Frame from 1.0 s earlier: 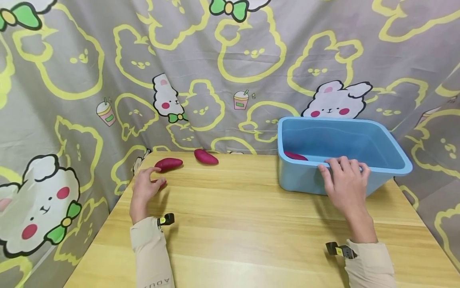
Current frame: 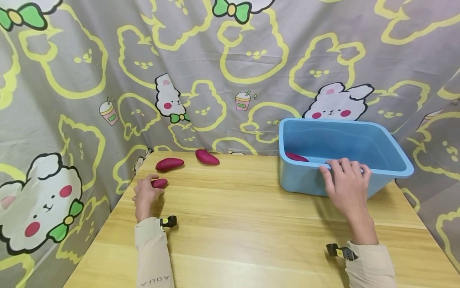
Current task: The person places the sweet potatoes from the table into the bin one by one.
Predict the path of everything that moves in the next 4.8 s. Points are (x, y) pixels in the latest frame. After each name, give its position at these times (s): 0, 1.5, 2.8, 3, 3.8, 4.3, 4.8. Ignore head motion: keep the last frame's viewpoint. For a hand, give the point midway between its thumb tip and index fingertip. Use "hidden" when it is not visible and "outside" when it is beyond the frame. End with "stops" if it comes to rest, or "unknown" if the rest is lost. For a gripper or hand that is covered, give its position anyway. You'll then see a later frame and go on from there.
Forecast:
purple sweet potato: (157, 185) (162, 177) (178, 165) (180, 164) (192, 159) (198, 157) (207, 156)
left hand: (159, 185) (162, 176) (179, 165) (182, 164) (194, 158) (201, 155) (211, 154)

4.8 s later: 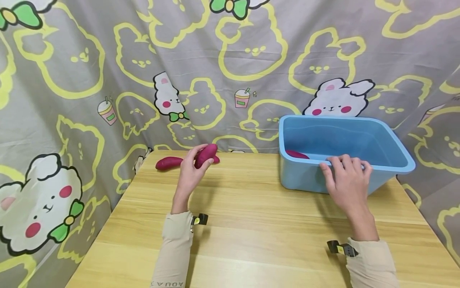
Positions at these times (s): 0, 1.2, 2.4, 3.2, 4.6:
purple sweet potato: (206, 155) (230, 153) (255, 146) (278, 144) (315, 154)
left hand: (211, 153) (236, 150) (259, 143) (279, 141) (291, 145)

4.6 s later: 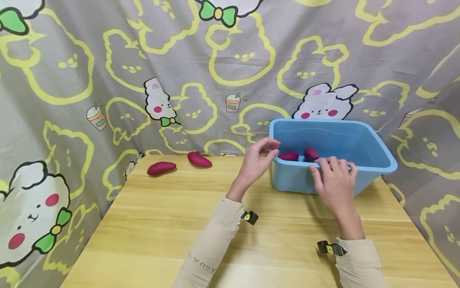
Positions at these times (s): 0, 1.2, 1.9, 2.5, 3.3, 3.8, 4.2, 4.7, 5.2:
left hand: (280, 148) (238, 154) (212, 152) (207, 157) (205, 162) (201, 166) (202, 166) (201, 162) (200, 156)

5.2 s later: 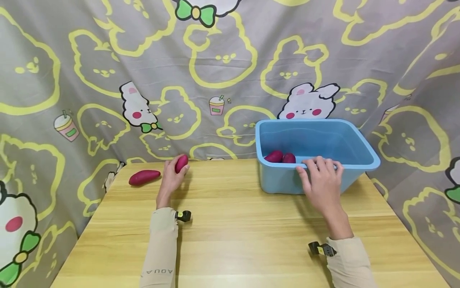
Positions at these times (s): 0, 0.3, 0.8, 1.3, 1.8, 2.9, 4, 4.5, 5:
purple sweet potato: (181, 164) (181, 164) (178, 164) (179, 165) (179, 162) (185, 156) (192, 149) (198, 146) (207, 147)
left hand: (185, 161) (184, 160) (178, 156) (178, 157) (179, 157) (185, 151) (194, 145) (199, 144) (209, 142)

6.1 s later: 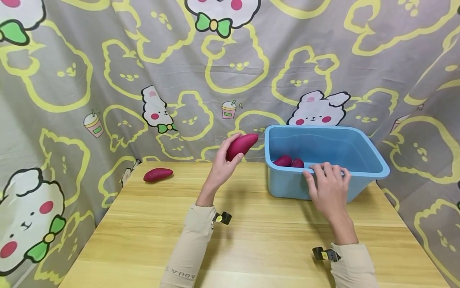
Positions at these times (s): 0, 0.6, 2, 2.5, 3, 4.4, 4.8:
purple sweet potato: (242, 146) (252, 145) (281, 152) (290, 157) hidden hidden hidden
left hand: (243, 144) (253, 144) (283, 151) (291, 154) (286, 157) (232, 155) (221, 154)

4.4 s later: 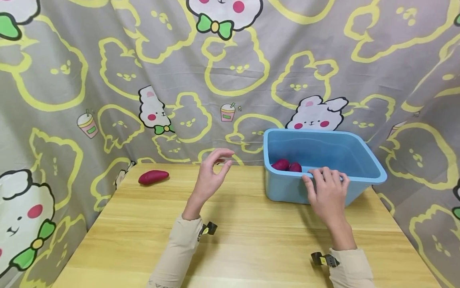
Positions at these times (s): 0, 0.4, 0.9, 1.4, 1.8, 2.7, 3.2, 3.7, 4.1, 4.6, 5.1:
left hand: (233, 158) (221, 157) (202, 155) (188, 156) (181, 158) (167, 166) (161, 172) (157, 175) (157, 177) (156, 179) (154, 179)

